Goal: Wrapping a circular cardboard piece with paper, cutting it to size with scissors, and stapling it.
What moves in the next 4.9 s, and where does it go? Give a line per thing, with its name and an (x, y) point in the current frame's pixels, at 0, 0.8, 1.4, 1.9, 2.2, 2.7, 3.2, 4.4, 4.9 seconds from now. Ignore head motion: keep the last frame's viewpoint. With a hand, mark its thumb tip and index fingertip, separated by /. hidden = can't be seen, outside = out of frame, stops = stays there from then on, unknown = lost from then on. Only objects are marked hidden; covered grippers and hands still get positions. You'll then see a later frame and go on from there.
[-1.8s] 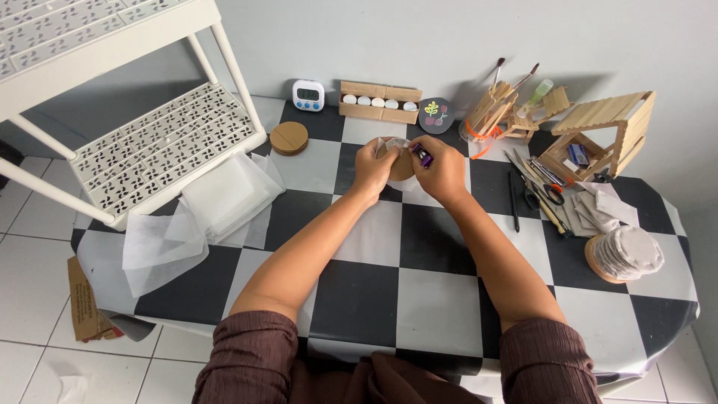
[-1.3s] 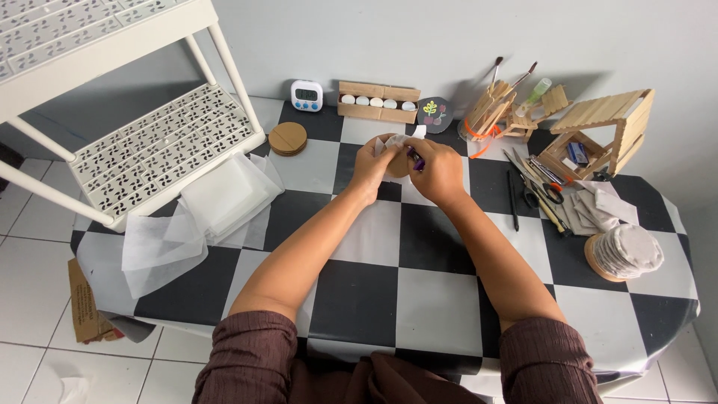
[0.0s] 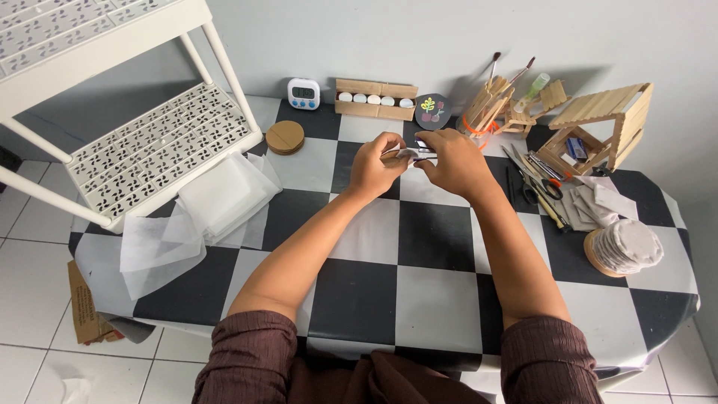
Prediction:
small purple stapler: (423, 150) (421, 158) (419, 159) (427, 148) (447, 140) (438, 144) (419, 159) (425, 150) (416, 160)
left hand: (407, 155)/(402, 148) (413, 162)/(409, 152) (411, 166)/(411, 155) (411, 158)/(408, 142) (407, 157)/(405, 143) (411, 156)/(405, 150) (401, 147)/(400, 145) (401, 144)/(397, 139) (400, 143)/(392, 135)
right hand: (421, 164)/(419, 139) (421, 166)/(419, 148) (424, 164)/(419, 151) (419, 162)/(420, 134) (430, 146)/(428, 130) (426, 149)/(426, 140) (415, 160)/(411, 150) (414, 148)/(412, 142) (414, 157)/(405, 144)

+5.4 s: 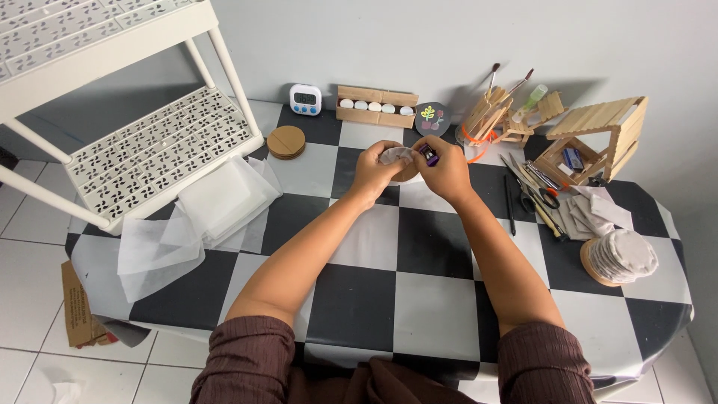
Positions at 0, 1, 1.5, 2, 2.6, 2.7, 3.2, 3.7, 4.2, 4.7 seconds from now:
small purple stapler: (429, 155) (457, 143) (435, 152) (426, 159) (432, 153) (432, 153) (430, 158) (426, 164) (423, 163) (448, 146)
left hand: (410, 163)/(405, 150) (404, 158)/(394, 145) (404, 157)/(396, 145) (403, 153)/(393, 144) (407, 159)/(401, 148) (409, 161)/(405, 148) (417, 169)/(412, 158) (419, 173)/(416, 161) (415, 168)/(411, 156) (403, 154)/(395, 142)
right hand: (416, 155)/(413, 149) (429, 150)/(435, 138) (420, 153)/(419, 149) (417, 158)/(407, 147) (420, 170)/(425, 145) (422, 169)/(423, 141) (422, 170)/(422, 144) (424, 175)/(419, 153) (421, 167)/(417, 153) (424, 156)/(428, 136)

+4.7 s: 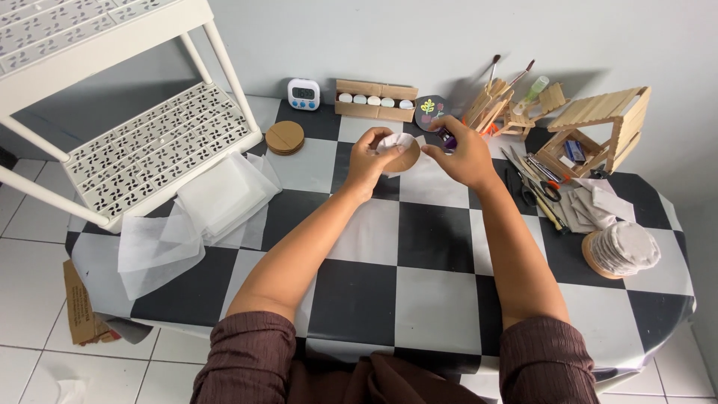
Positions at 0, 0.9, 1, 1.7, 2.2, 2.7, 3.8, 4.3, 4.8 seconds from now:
small purple stapler: (448, 140) (443, 142) (436, 147) (425, 158) (426, 158) (437, 147) (421, 164) (421, 164) (424, 158)
left hand: (403, 149)/(394, 137) (409, 149)/(405, 143) (410, 151)/(406, 145) (405, 148)/(403, 144) (404, 141)/(402, 137) (404, 144)/(400, 137) (400, 140)/(394, 133) (399, 139)/(397, 136) (402, 143)/(399, 139)
right hand: (424, 151)/(428, 130) (425, 142)/(424, 130) (421, 149)/(419, 137) (418, 152)/(416, 147) (418, 155)/(410, 145) (420, 146)/(419, 136) (417, 151)/(407, 144) (415, 148)/(408, 143) (415, 145)/(414, 145)

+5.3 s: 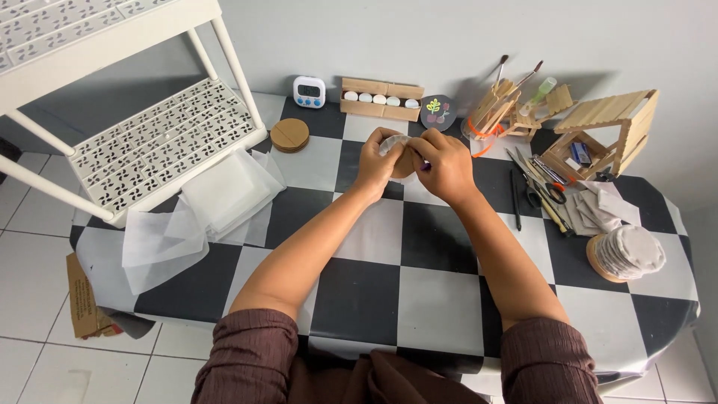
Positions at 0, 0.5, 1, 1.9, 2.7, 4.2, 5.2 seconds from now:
small purple stapler: (425, 164) (425, 164) (432, 154) hidden (438, 148) (437, 146) (431, 159)
left hand: (404, 143)/(403, 138) (405, 139)/(402, 137) (407, 142)/(407, 138) (405, 138)/(402, 131) (411, 154)/(406, 141) (411, 153)/(406, 143) (419, 162)/(419, 155)
right hand: (418, 149)/(412, 148) (418, 150)/(411, 146) (422, 142)/(420, 140) (420, 153)/(412, 144) (419, 149)/(418, 147) (426, 163)/(426, 129) (427, 168)/(418, 147)

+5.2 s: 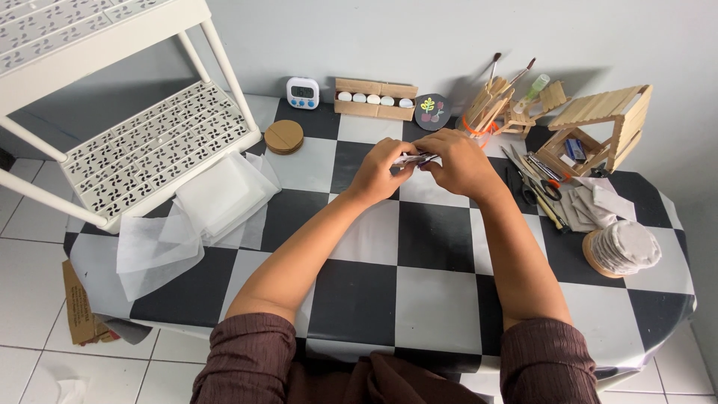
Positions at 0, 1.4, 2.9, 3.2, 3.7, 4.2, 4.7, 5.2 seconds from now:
small purple stapler: (426, 158) (446, 139) (426, 154) (420, 161) (430, 155) (452, 136) (441, 143) (428, 152)
left hand: (413, 161)/(414, 154) (394, 142)/(390, 134) (400, 142)/(399, 140) (396, 135)/(396, 135) (400, 136)/(397, 131) (407, 147)/(403, 139) (403, 145)/(401, 137) (400, 142)/(397, 134)
right hand: (422, 167)/(413, 146) (425, 144)/(428, 128) (415, 145)/(411, 144) (420, 149)/(405, 142) (417, 148)/(404, 140) (430, 132)/(425, 117) (419, 141)/(419, 135) (410, 149)/(406, 143)

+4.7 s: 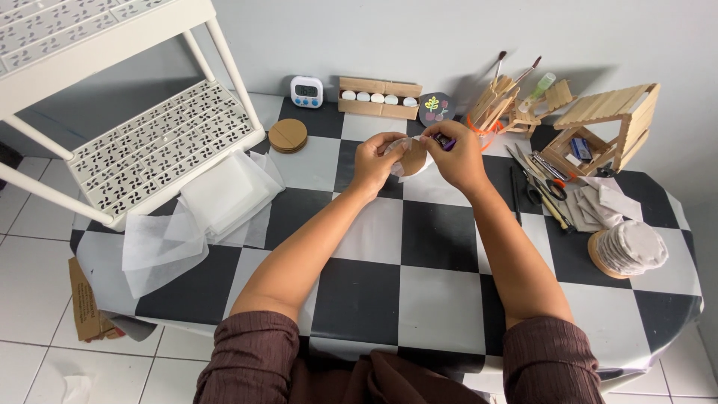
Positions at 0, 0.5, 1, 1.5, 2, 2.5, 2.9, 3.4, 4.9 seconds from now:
small purple stapler: (444, 141) (431, 151) (426, 156) (430, 150) (441, 140) (427, 142) (424, 145) (422, 146) (435, 146)
right hand: (422, 140)/(422, 134) (413, 148)/(409, 142) (414, 150)/(407, 141) (413, 155)/(405, 134) (427, 156)/(434, 125) (420, 160)/(419, 132) (417, 157)/(420, 133) (417, 154)/(420, 139) (422, 149)/(419, 140)

